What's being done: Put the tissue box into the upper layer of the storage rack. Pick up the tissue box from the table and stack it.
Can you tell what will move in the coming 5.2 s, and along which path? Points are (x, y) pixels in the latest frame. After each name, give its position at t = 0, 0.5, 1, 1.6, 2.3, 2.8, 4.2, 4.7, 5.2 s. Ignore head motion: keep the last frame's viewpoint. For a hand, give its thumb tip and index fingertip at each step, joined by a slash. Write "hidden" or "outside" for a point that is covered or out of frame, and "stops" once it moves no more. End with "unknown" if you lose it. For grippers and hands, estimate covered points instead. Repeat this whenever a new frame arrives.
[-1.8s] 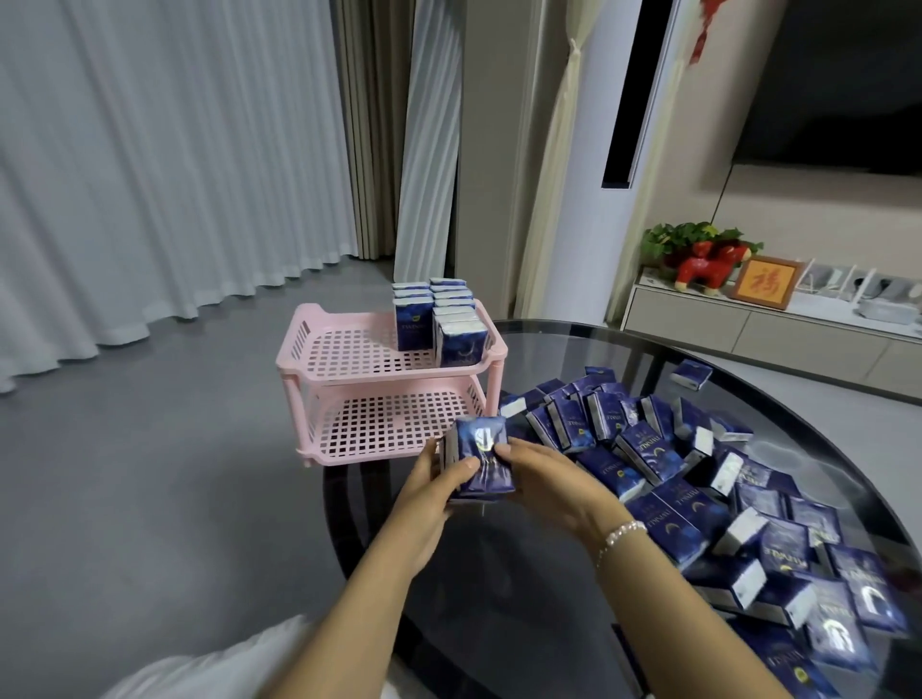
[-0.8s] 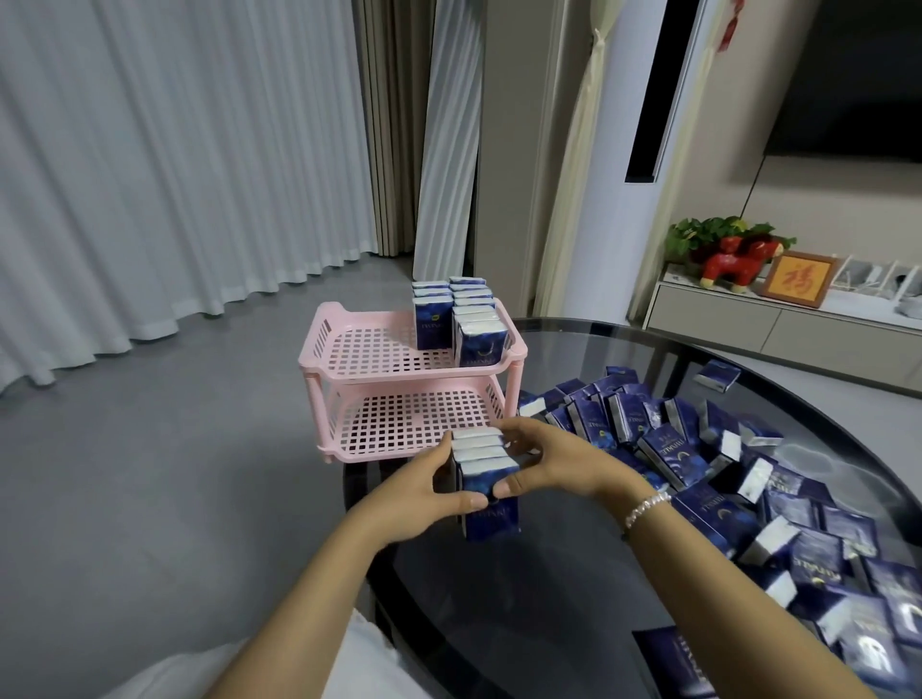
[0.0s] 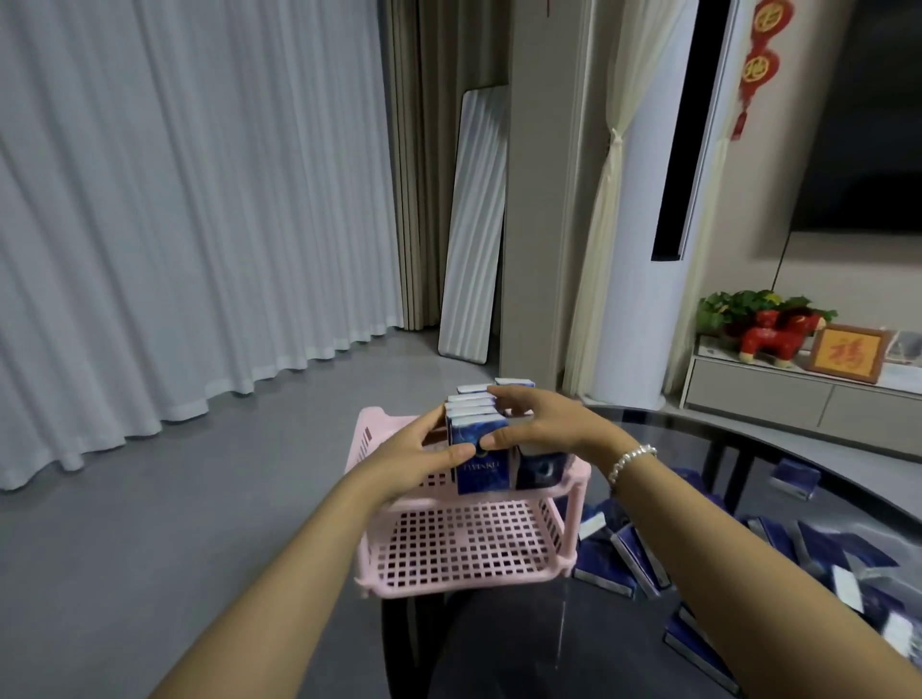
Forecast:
stack of blue tissue packs: (477, 441) (490, 448) stops
blue tissue pack: outside outside outside outside outside outside (675, 677) (679, 696) (650, 670)
blue tissue pack: outside outside outside outside outside outside outside (683, 664) (653, 643)
blue tissue pack: (700, 649) (700, 649) (700, 649) (700, 649) (700, 649) (700, 649) (700, 649) (700, 649) (717, 635)
left hand: (476, 449)/(465, 399) (490, 465)/(464, 396) (491, 429)/(484, 400) (550, 492)/(558, 461) outside outside (673, 662)/(668, 626) (688, 663)/(680, 649) (643, 637)/(641, 610)
right hand: (486, 441)/(482, 391) (490, 452)/(487, 395) (497, 427)/(488, 404) (584, 484)/(568, 460) outside outside outside/(786, 663) (741, 616)/(733, 598) (711, 668)/(730, 614)

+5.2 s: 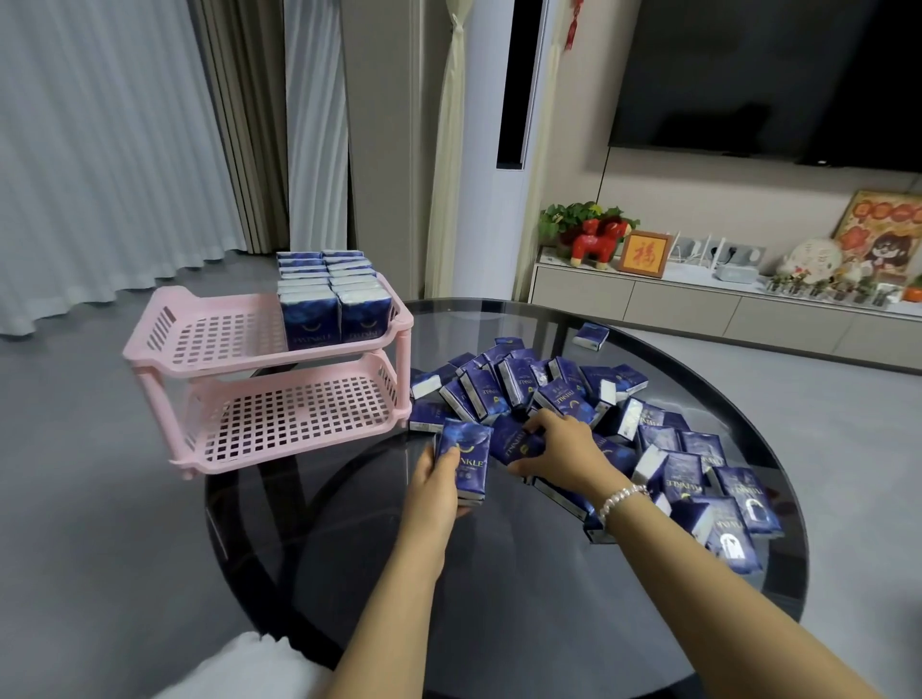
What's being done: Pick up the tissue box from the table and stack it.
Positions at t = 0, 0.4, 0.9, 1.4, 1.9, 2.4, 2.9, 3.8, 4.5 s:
blue tissue pack: (462, 476) (455, 481) (490, 498) (492, 496) (480, 492) (469, 492) (463, 481) (449, 465) (439, 479)
blue tissue pack: (465, 455) (457, 462) (486, 478) (492, 483) (482, 477) (471, 480) (471, 478) (456, 475) (448, 496)
blue tissue pack: (514, 440) (529, 449) (509, 465) (494, 463) (482, 459) (473, 463) (480, 472) (462, 483) (452, 511)
blue tissue pack: (562, 493) (562, 493) (562, 493) (562, 493) (556, 488) (535, 516) (549, 504) (470, 500) (458, 550)
left hand: (454, 449)/(455, 432) (448, 450)/(445, 429) (478, 457)/(490, 437) (497, 458)/(481, 445) (481, 454)/(480, 444) (472, 457)/(466, 441) (479, 462)/(439, 435) (485, 519)/(439, 445) (462, 562)/(402, 461)
right hand: (509, 464)/(527, 425) (539, 427)/(549, 409) (508, 423)/(499, 409) (562, 447)/(557, 443) (550, 492)/(547, 459) (532, 531)/(525, 487) (545, 470)/(537, 457) (487, 518)/(468, 445) (475, 563)/(453, 461)

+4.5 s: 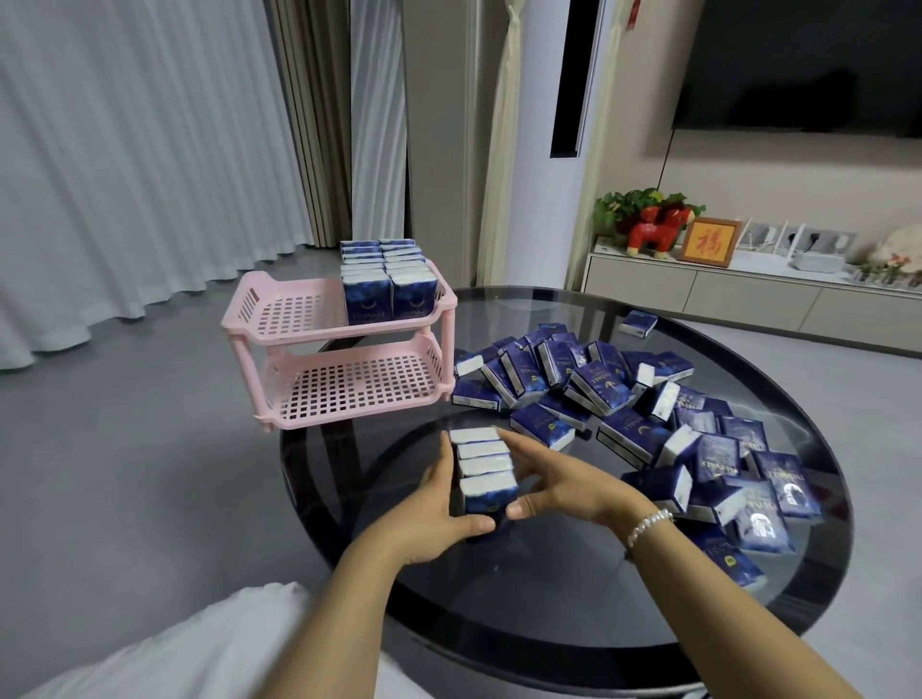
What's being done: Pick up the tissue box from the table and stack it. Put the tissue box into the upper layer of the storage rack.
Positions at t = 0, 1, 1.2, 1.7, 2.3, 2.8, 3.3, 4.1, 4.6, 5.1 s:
blue tissue pack: (474, 438) (330, 227) (303, 208) (324, 254) (328, 253) (321, 244) stops
blue tissue pack: (481, 453) (335, 234) (306, 215) (326, 260) (328, 260) (319, 253) stops
blue tissue pack: (486, 468) (335, 241) (306, 221) (324, 264) stops
blue tissue pack: (490, 503) (338, 278) (307, 256) (327, 287) (329, 293) (320, 284) (321, 292) stops
blue tissue pack: (658, 487) (658, 487) (658, 487) (658, 487) (658, 487) (658, 487) (658, 487) (658, 487) (618, 487) (552, 494)
blue tissue pack: (715, 502) (715, 502) (715, 502) (715, 502) (715, 502) (715, 502) (715, 502) (715, 502) (669, 497) (607, 494)
left hand: (492, 514)/(443, 425) (339, 280)/(320, 215) (310, 258)/(291, 196) (323, 289)/(299, 240) (328, 296)/(307, 238) (318, 256)/(304, 224) (442, 311)/(449, 291) (679, 501)/(668, 463) (636, 489)/(637, 459) (597, 525)/(568, 475)
right hand: (504, 515)/(488, 426) (350, 282)/(332, 222) (313, 260)/(314, 199) (327, 281)/(331, 236) (323, 264)/(317, 244) (332, 248)/(323, 228) (470, 306)/(455, 294) (733, 533)/(736, 479) (662, 514)/(680, 461) (599, 512)/(623, 476)

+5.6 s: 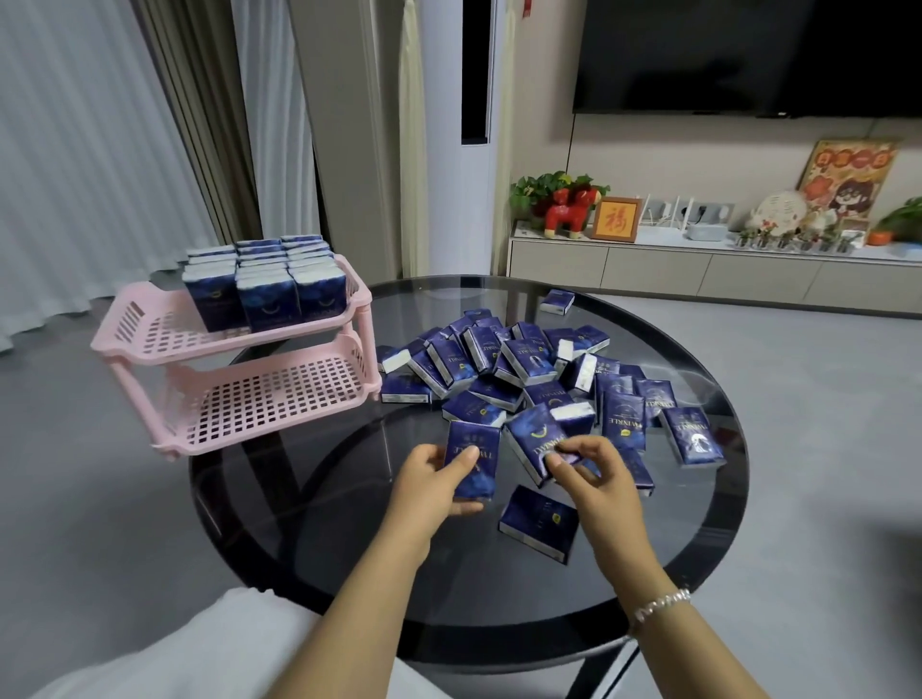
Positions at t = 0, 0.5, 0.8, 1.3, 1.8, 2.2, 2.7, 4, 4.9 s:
blue tissue pack: (471, 460) (466, 456) (469, 454) (468, 461) (473, 457) (456, 456) (445, 451) (434, 443) (327, 343)
blue tissue pack: (539, 441) (497, 438) (516, 434) (499, 444) (490, 446) (472, 446) (459, 444) (439, 459) (335, 352)
blue tissue pack: (539, 522) (539, 522) (539, 522) (539, 522) (539, 522) (537, 520) (534, 481) (454, 492) (356, 396)
left hand: (475, 450)/(464, 456) (469, 439)/(474, 433) (471, 448)/(467, 424) (467, 428)/(484, 435) (489, 439)/(469, 445) (462, 436)/(451, 437) (453, 434)/(446, 423) (448, 498)/(406, 425) (342, 390)/(318, 323)
right hand: (547, 456)/(553, 446) (500, 452)/(508, 427) (528, 444)/(527, 414) (515, 451)/(514, 433) (506, 452)/(496, 441) (533, 523)/(541, 500) (527, 485)/(532, 438) (461, 496)/(439, 417) (347, 379)/(327, 322)

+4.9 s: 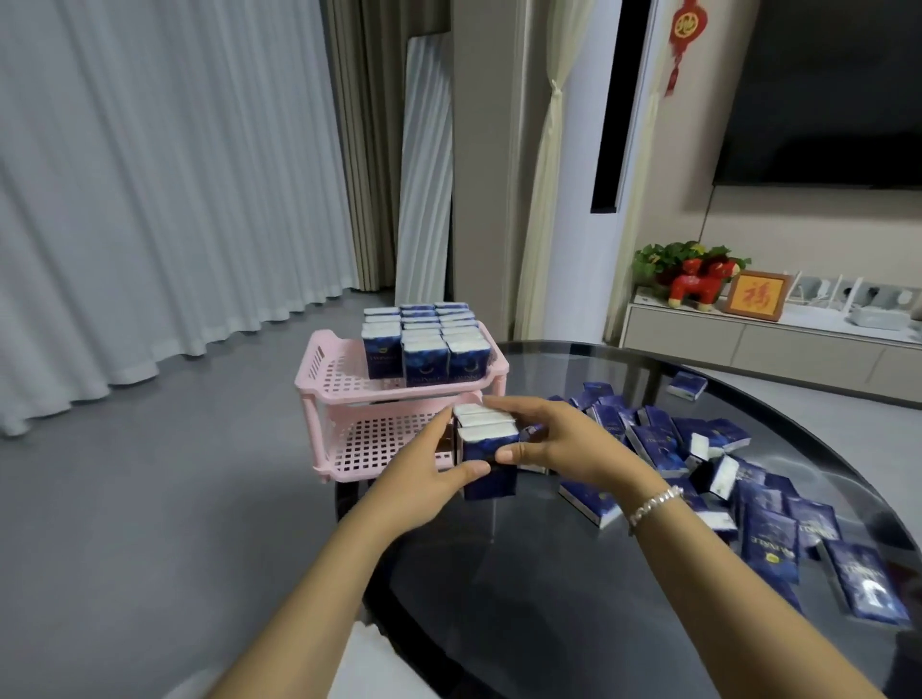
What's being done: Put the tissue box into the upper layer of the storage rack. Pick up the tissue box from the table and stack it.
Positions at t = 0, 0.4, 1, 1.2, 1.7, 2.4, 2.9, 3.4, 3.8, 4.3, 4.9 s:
blue tissue pack: (475, 412) (388, 333) (384, 337) stops
blue tissue pack: (483, 422) (392, 341) (384, 345) stops
blue tissue pack: (488, 461) (399, 377) (388, 370) (388, 372) (387, 365) (379, 370) stops
blue tissue pack: hidden hidden hidden hidden hidden hidden hidden (518, 436) (517, 472) (513, 503) (493, 490)
blue tissue pack: hidden hidden hidden hidden hidden hidden (552, 414) (566, 431) (561, 454) (544, 486) (536, 476)
left hand: (487, 460)/(472, 395) (394, 372)/(386, 325) (383, 376)/(372, 319) (384, 372)/(376, 319) (391, 349)/(394, 320) (556, 432)/(539, 406) (563, 409)/(538, 399) (593, 439)/(566, 436) (586, 468)/(560, 461) (519, 502)/(526, 491) (495, 495)/(486, 477)
right hand: (494, 451)/(480, 395) (400, 362)/(392, 318) (381, 359)/(380, 323) (381, 346)/(381, 331) (415, 342)/(410, 319) (556, 396)/(545, 389) (553, 399)/(545, 397) (574, 416)/(565, 420) (562, 441)/(547, 438) (538, 466)/(523, 459) (525, 472)/(514, 452)

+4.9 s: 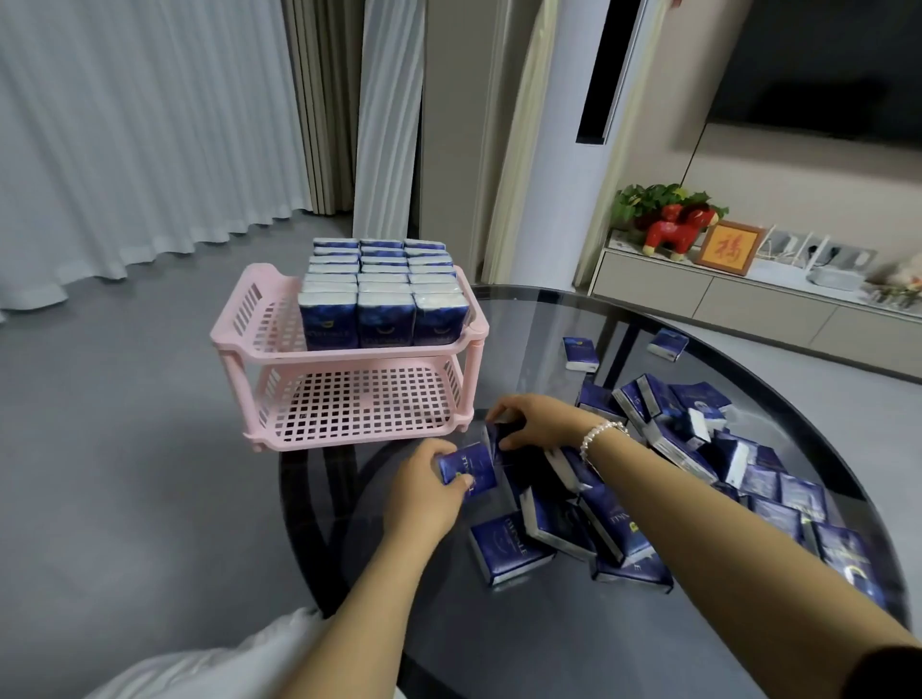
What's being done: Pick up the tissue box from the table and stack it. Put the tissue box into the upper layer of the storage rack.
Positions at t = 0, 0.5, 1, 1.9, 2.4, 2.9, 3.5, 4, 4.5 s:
blue tissue pack: (467, 468) (451, 444) (479, 455) (463, 465) (462, 458) (428, 443) (398, 461) (374, 398) (259, 214)
blue tissue pack: (513, 447) (512, 409) (496, 434) (473, 453) (469, 444) (440, 449) (405, 479) (380, 412) (264, 227)
blue tissue pack: (556, 523) (556, 523) (556, 523) (541, 506) (525, 448) (457, 457) (410, 517) (388, 460) (273, 284)
left hand: (468, 473)/(458, 452) (443, 432)/(444, 421) (463, 426)/(470, 421) (464, 430)/(446, 420) (465, 431)/(456, 396) (462, 457)/(435, 400) (404, 526)/(369, 424) (385, 473)/(366, 381) (255, 284)/(234, 196)
right hand: (501, 443)/(489, 419) (510, 392)/(505, 379) (504, 432)/(509, 412) (514, 509)/(511, 450) (550, 427)/(538, 463) (472, 442)/(477, 452) (420, 522)/(406, 443) (394, 464)/(380, 387) (269, 277)/(265, 202)

